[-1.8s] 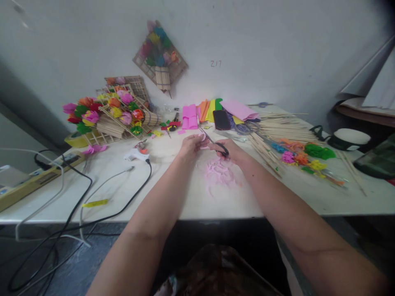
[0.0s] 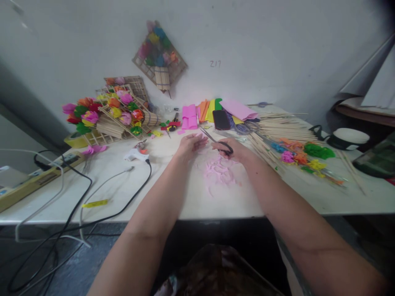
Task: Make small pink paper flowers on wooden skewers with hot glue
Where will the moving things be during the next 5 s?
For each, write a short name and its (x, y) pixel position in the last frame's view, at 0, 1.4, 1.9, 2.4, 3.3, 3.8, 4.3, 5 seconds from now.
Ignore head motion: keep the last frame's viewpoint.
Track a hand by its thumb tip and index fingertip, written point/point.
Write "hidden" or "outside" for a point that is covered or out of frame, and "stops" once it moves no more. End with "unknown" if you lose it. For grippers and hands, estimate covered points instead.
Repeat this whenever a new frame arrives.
black-handled scissors: (217, 142) (220, 143) (220, 143) (220, 143) (220, 143) (229, 139) (227, 146) (232, 135)
folded pink paper petals: (204, 139) (206, 140) (206, 140) (206, 140) (206, 140) (196, 137) (191, 143) (196, 143)
left hand: (204, 134)/(202, 136) (208, 138)/(206, 140) (207, 137)/(205, 139) (206, 137)/(205, 139) (207, 138)/(206, 140) (200, 130)/(200, 135) (186, 142)/(185, 139) (213, 169)/(216, 146)
right hand: (211, 145)/(215, 150) (214, 148)/(217, 151) (215, 147)/(218, 151) (214, 148)/(217, 151) (214, 149)/(219, 151) (224, 144)/(225, 146) (221, 153)/(226, 153) (226, 142)/(224, 140)

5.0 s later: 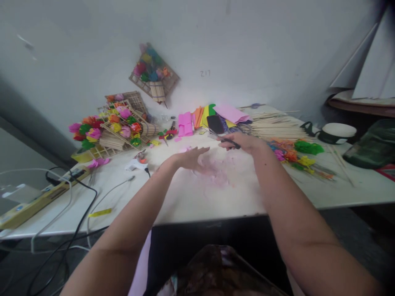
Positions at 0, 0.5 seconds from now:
left hand: (207, 173)/(210, 150) (212, 180)/(210, 150)

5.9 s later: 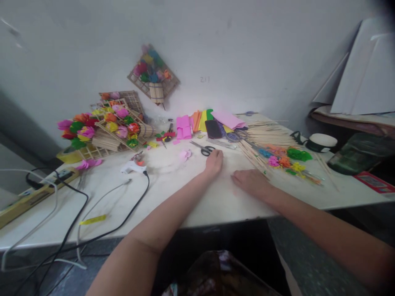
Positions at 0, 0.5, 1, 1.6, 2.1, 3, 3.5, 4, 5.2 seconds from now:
left hand: (222, 152)/(223, 154) (226, 154)/(229, 156) (214, 142)/(217, 154) (220, 155)/(218, 163) (220, 157)/(219, 164) (219, 156)/(219, 163) (219, 157)/(219, 163) (205, 138)/(201, 141) (214, 145)/(213, 157)
right hand: (234, 177)/(237, 180) (280, 139)/(293, 143) (256, 137)/(259, 139) (218, 138)/(221, 136) (220, 145)/(219, 146) (204, 132)/(217, 125) (205, 131)/(217, 122) (209, 137)/(205, 135) (219, 135)/(220, 136)

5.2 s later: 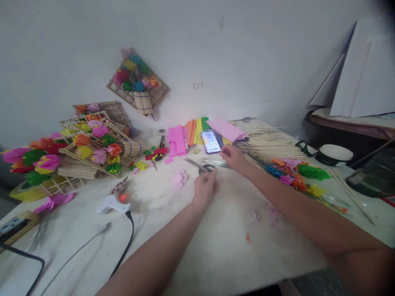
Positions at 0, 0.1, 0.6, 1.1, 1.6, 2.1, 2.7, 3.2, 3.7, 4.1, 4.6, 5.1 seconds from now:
left hand: (216, 171)/(215, 183) (213, 168)/(214, 178) (211, 165)/(213, 175) (216, 167)/(216, 163) (234, 182)/(227, 192) (234, 186)/(230, 195) (234, 185)/(230, 194) (234, 184)/(230, 194) (229, 190)/(223, 198) (228, 185)/(224, 196) (264, 259)/(265, 216) (276, 229)/(269, 198)
right hand: (220, 152)/(220, 154) (218, 158)/(216, 159) (219, 173)/(210, 173) (219, 163)/(213, 161) (216, 151)/(218, 149) (211, 155)/(214, 148) (210, 155)/(213, 148) (217, 149)/(217, 147) (214, 155)/(216, 160) (209, 162)/(211, 165) (218, 162)/(217, 163) (220, 160)/(219, 162)

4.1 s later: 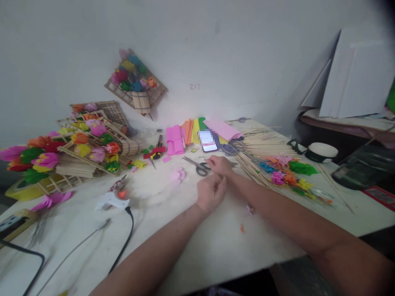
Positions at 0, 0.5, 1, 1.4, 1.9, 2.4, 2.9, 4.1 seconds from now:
left hand: (224, 180)/(220, 191) (257, 246)/(258, 208) (268, 219)/(262, 192) (274, 200)/(267, 177) (231, 178)/(228, 171) (162, 168)/(163, 162) (181, 169)/(179, 163) (174, 166)/(173, 163)
right hand: (206, 160)/(208, 163) (214, 159)/(214, 161) (216, 158)/(215, 160) (221, 153)/(220, 155) (222, 155)/(221, 158) (197, 173)/(192, 168) (189, 173)/(187, 167) (184, 184)/(178, 179)

